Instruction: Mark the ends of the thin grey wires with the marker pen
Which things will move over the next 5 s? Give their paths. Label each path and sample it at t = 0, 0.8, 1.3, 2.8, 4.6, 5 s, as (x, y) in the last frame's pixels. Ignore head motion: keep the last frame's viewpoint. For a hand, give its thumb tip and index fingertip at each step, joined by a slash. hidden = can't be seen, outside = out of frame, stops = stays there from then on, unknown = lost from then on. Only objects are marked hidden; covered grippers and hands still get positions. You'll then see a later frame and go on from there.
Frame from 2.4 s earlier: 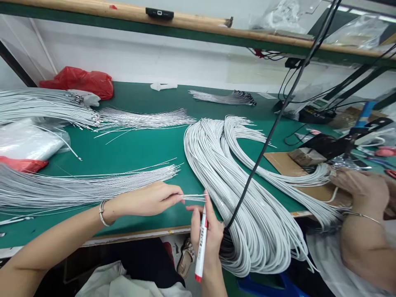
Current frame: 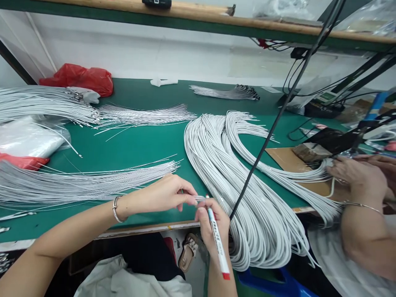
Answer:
white marker pen with red end: (218, 241) (238, 234) (227, 248) (229, 249) (235, 242) (218, 249)
small bunch of thin grey wires: (198, 199) (196, 208) (191, 212) (193, 215) hidden (164, 169)
left hand: (197, 202)/(196, 208) (192, 209)/(191, 222) (190, 215)/(183, 225) (195, 215)/(190, 220) unknown
right hand: (199, 205)/(197, 209) (211, 202)/(201, 218) (199, 209)/(202, 229) (201, 212)/(202, 228) (215, 205)/(207, 212) (198, 212)/(194, 203)

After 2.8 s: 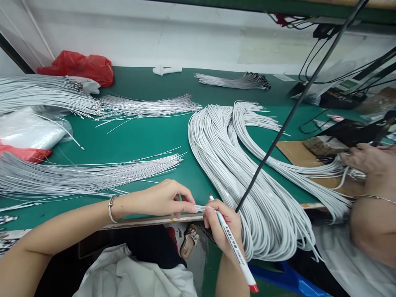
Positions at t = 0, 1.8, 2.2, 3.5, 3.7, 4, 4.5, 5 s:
white marker pen with red end: (234, 244) (241, 237) (222, 243) (210, 222) (211, 218) stops
small bunch of thin grey wires: (197, 209) hidden (167, 162) (185, 192) stops
right hand: (205, 206)/(206, 222) (221, 199)/(211, 206) (201, 206)/(198, 197) (190, 190)/(189, 206) (190, 188)/(189, 207) (190, 188)/(188, 205) (191, 189)/(189, 200) (191, 188)/(190, 205)

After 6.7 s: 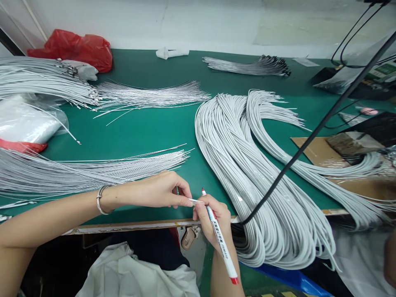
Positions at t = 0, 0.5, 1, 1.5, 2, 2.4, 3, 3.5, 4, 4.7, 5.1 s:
white marker pen with red end: (220, 237) (219, 237) (222, 235) (227, 226) (210, 219) (209, 222) (220, 230) (221, 228) (215, 233) (218, 236) (219, 236)
small bunch of thin grey wires: (192, 200) (191, 204) (194, 199) (186, 187) (189, 186) (180, 201) (191, 192) (191, 195) (188, 199) stops
left hand: (195, 206)/(189, 207) (193, 208)/(182, 217) (192, 202)/(192, 209) (187, 185)/(185, 189) (189, 189)/(187, 190) (179, 214)/(177, 200) (187, 192)/(185, 198) (190, 196)/(190, 197) (193, 200)/(182, 204) (191, 200)/(186, 203) (191, 194)/(184, 202)
right hand: (195, 202)/(195, 216) (194, 205)/(195, 215) (198, 201)/(197, 214) (210, 192)/(206, 190) (199, 193)/(199, 184) (199, 195)/(197, 189) (202, 198)/(199, 202) (198, 191)/(199, 212) (193, 198)/(195, 212) (195, 199)/(197, 213) (195, 200)/(199, 214)

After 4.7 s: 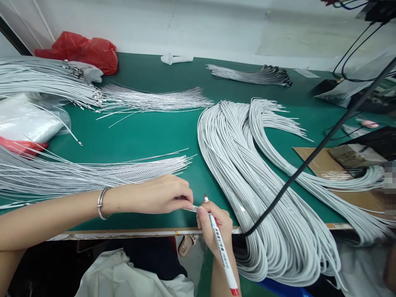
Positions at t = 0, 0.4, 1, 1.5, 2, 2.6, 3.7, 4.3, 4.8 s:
white marker pen with red end: (222, 248) (222, 249) (221, 249) (220, 251) (220, 250) (230, 249) stops
left hand: (194, 208)/(189, 212) (195, 202)/(186, 211) (192, 206)/(191, 216) (198, 217)/(188, 219) (197, 217)/(190, 221) (197, 208)/(188, 215) (191, 207)/(192, 216) (193, 209)/(188, 220) (201, 220)/(192, 220)

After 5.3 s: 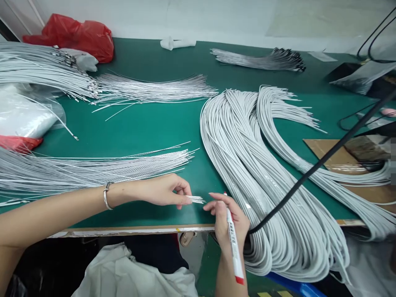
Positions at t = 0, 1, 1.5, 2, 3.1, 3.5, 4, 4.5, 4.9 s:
white marker pen with red end: (234, 243) (211, 224) (220, 229) (224, 234) (220, 247) (218, 249) (220, 246) (236, 241) (231, 237)
small bunch of thin grey wires: (193, 199) (193, 180) (197, 193) (197, 197) (201, 193) (201, 193) (204, 192) (195, 199) (195, 199)
left hand: (195, 204)/(187, 207) (194, 180)/(193, 186) (200, 198)/(194, 199) (202, 199)/(193, 205) (203, 195)/(193, 203) (204, 194)/(198, 201) (205, 193)/(197, 201) (191, 201)/(188, 207) (192, 201)/(188, 208)
right hand: (213, 200)/(206, 196) (204, 194)/(207, 176) (200, 194)/(199, 201) (201, 198)/(201, 207) (207, 204)/(210, 184) (204, 208)/(211, 186) (211, 211)/(218, 188) (211, 207)/(209, 212) (210, 204)/(205, 207)

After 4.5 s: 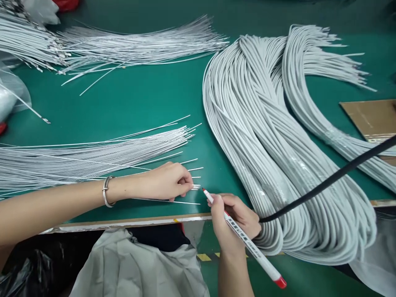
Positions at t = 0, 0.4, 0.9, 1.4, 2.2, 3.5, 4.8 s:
white marker pen with red end: (244, 238) (238, 234) (237, 233) (238, 233) (240, 236) (245, 236) hidden
small bunch of thin grey wires: (194, 187) (194, 187) (195, 187) (195, 187) (195, 187) (195, 187) outside
left hand: (189, 189)/(186, 197) (190, 190)/(186, 197) (187, 188)/(186, 197) (187, 188)/(186, 197) (186, 189)/(188, 197) (188, 189)/(188, 197) outside
right hand: (214, 196)/(211, 202) (212, 193)/(205, 197) (211, 192)/(205, 197) (211, 193)/(205, 199) (210, 193)/(205, 201) (214, 192)/(210, 200) unknown

